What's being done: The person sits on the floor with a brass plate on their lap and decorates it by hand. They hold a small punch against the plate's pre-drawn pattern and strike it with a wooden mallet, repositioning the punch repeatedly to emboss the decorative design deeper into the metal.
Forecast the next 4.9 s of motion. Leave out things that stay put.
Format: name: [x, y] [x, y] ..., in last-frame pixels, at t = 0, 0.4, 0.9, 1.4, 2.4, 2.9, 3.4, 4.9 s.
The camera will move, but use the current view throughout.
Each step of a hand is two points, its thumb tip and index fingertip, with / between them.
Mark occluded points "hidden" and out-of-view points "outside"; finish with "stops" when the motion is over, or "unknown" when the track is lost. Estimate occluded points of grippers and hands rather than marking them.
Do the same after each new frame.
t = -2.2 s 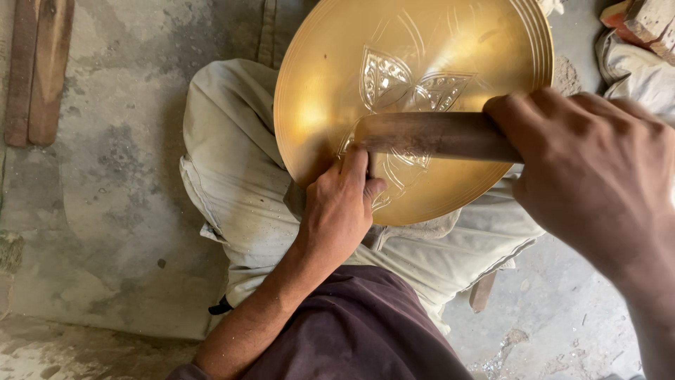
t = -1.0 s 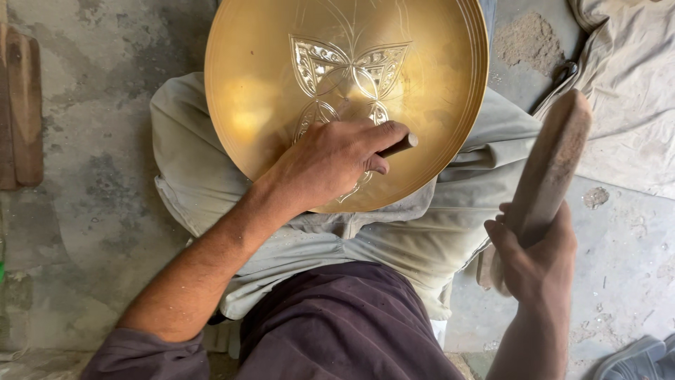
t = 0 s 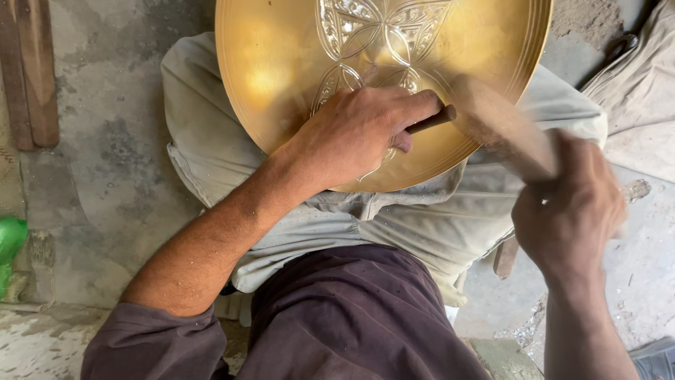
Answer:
wooden mallet: [530, 151] [578, 150] [566, 141] [519, 148] [609, 151] [552, 202] [538, 212] [579, 150]
small engraving punch: [424, 122] [413, 129] [416, 133] [411, 134] [173, 49] outside outside [303, 161]
engraved brass plate: [383, 37] [383, 37] [383, 37] [383, 37] [383, 37] [376, 45] [391, 81] [391, 81]
left hand: [410, 134]/[425, 112] [408, 146]/[418, 113] [405, 147]/[421, 120] [405, 149]/[415, 117] [212, 43]/[186, 24] outside outside [324, 166]/[306, 162]
right hand: [551, 180]/[558, 142] [524, 170]/[572, 135] [520, 183]/[547, 144] [543, 172]/[551, 142] [533, 197]/[581, 164] [504, 205]/[525, 192] [494, 217]/[514, 204] [520, 188]/[562, 151]

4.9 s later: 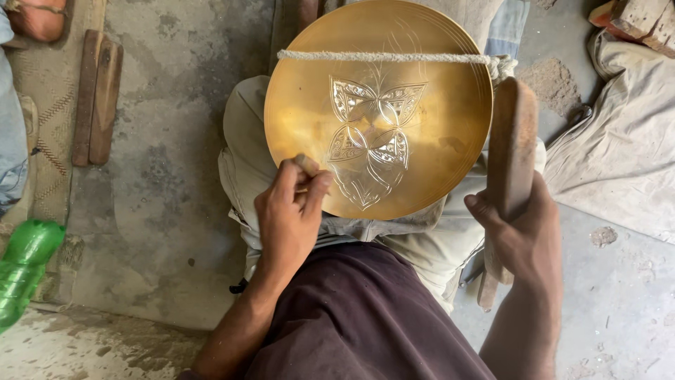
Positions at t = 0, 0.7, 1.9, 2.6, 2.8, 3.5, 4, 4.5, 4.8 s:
wooden mallet: [509, 177] [438, 125] [421, 122] [436, 113] [418, 133] [427, 153] [570, 185] [513, 219] [512, 236]
small engraving punch: [314, 171] [339, 169] [347, 171] [350, 176] [351, 179] [354, 184] [264, 194] [261, 216] [249, 244]
left hand: [329, 175]/[316, 172] [360, 170]/[341, 165] [368, 176]/[349, 178] [368, 182]/[350, 175] [370, 184]/[352, 178] [372, 191]/[353, 177] [287, 195]/[271, 190] [289, 218]/[272, 214] [275, 242]/[258, 236]
right hand: [470, 203]/[501, 179] [489, 124]/[471, 95] [468, 132]/[447, 107] [471, 131]/[450, 98] [462, 134]/[446, 105] [462, 138]/[440, 121] [512, 196]/[532, 183] [477, 215]/[488, 210] [475, 230]/[489, 227]

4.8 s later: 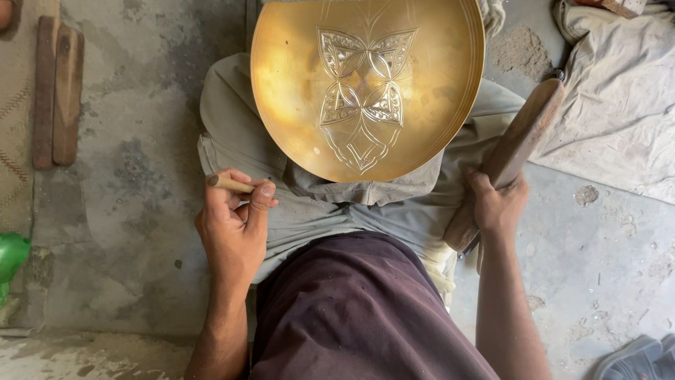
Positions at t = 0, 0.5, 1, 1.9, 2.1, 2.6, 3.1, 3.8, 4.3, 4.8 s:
wooden mallet: [508, 164] [504, 167] [509, 162] [512, 165] [515, 164] [541, 154] [426, 103] [450, 94] [545, 141] [540, 179]
small engraving punch: [241, 187] [328, 149] [346, 133] [415, 141] [398, 128] [344, 137] [347, 151] [362, 132] [379, 111] [410, 150]
left hand: [269, 182]/[249, 179] [348, 149]/[333, 150] [371, 137]/[351, 140] [417, 150]/[435, 131] [404, 138]/[412, 117] [366, 137]/[348, 134] [368, 143]/[353, 144] [382, 144]/[362, 135] [396, 134]/[383, 107] [398, 151]/[419, 136]
right hand: [472, 163]/[484, 161] [472, 169]/[483, 169] [478, 170]/[486, 169] [478, 176]/[483, 176] [478, 179]/[484, 177] [507, 161]/[543, 141] [466, 94]/[447, 59] [503, 101]/[475, 67] [521, 181]/[528, 165] [498, 191]/[530, 167]

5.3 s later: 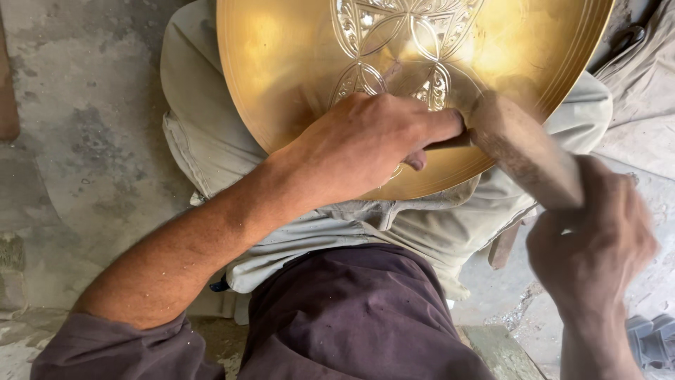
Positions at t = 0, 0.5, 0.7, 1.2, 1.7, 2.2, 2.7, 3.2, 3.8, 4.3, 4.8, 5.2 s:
wooden mallet: [543, 169] [561, 175] [617, 198] [521, 207] [584, 192] [609, 184] [661, 87] [540, 23] [472, 35] [478, 60] [516, 51] [589, 26]
small engraving punch: [443, 142] [418, 115] [460, 127] [465, 159] [459, 142] [441, 129] [328, 127] [330, 128] [354, 125] [361, 127] [369, 128] [374, 130]
left hand: [424, 140]/[447, 127] [426, 144]/[428, 103] [457, 144]/[487, 109] [448, 135]/[472, 147] [443, 128]/[479, 124] [432, 143]/[459, 115] [363, 121]/[337, 108] [365, 120]/[331, 118] [383, 123]/[359, 120] [385, 125]/[356, 129] [399, 125]/[370, 109] [398, 136]/[375, 118]
right hand: [575, 199]/[582, 171] [581, 213]/[607, 180] [529, 228]/[555, 209] [511, 239]/[541, 224] [521, 224]/[565, 198] [540, 197]/[589, 168] [599, 160]/[625, 138] [626, 34]/outside [611, 8]/outside [593, 5]/outside [635, 18]/outside [673, 36]/outside

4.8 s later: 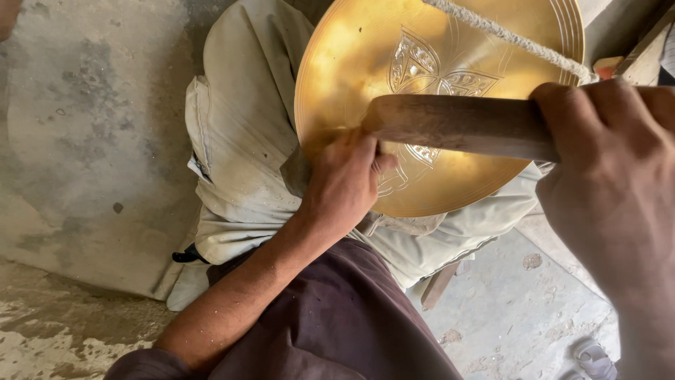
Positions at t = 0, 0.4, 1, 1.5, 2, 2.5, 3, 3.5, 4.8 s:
wooden mallet: [496, 127] [543, 124] [575, 147] [529, 130] [493, 162] [504, 175] [534, 251] [494, 232] [497, 172]
small engraving punch: [377, 148] [381, 151] [367, 136] [372, 151] [377, 159] [397, 158] [427, 153] [432, 184] [372, 158]
left hand: [400, 153]/[382, 134] [398, 162]/[384, 142] [392, 147]/[375, 134] [396, 161]/[379, 146] [401, 169]/[385, 153] [406, 173]/[396, 153] [432, 179]/[446, 147] [423, 184]/[452, 173] [396, 169]/[376, 157]
right hand: [565, 130]/[550, 111] [583, 145]/[589, 114] [586, 183]/[610, 146] [546, 170]/[570, 126] [561, 188]/[550, 150] [558, 211]/[556, 177] [483, 270]/[515, 257] [501, 263]/[514, 242] [516, 227]/[529, 210]

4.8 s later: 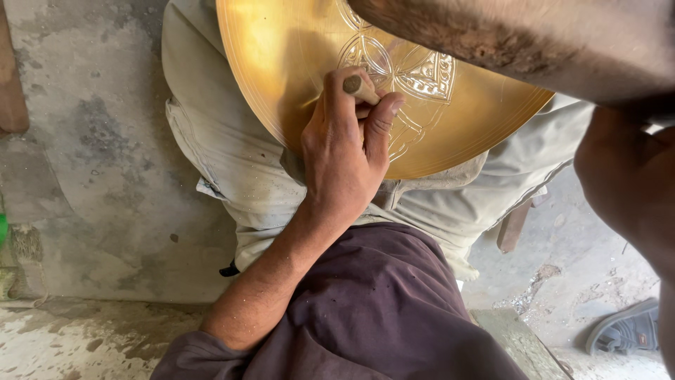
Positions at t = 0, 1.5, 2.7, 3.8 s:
wooden mallet: [559, 47] [649, 135] [625, 162] [632, 57]
small engraving punch: [367, 95] [457, 109] [437, 70] [427, 71]
left hand: [401, 97]/[373, 92] [444, 119]/[458, 91] [443, 98]/[451, 62] [415, 79]/[428, 54]
right hand: [608, 117]/[625, 85] [603, 178]/[604, 167] [568, 192]/[605, 160] [598, 107]/[624, 74]

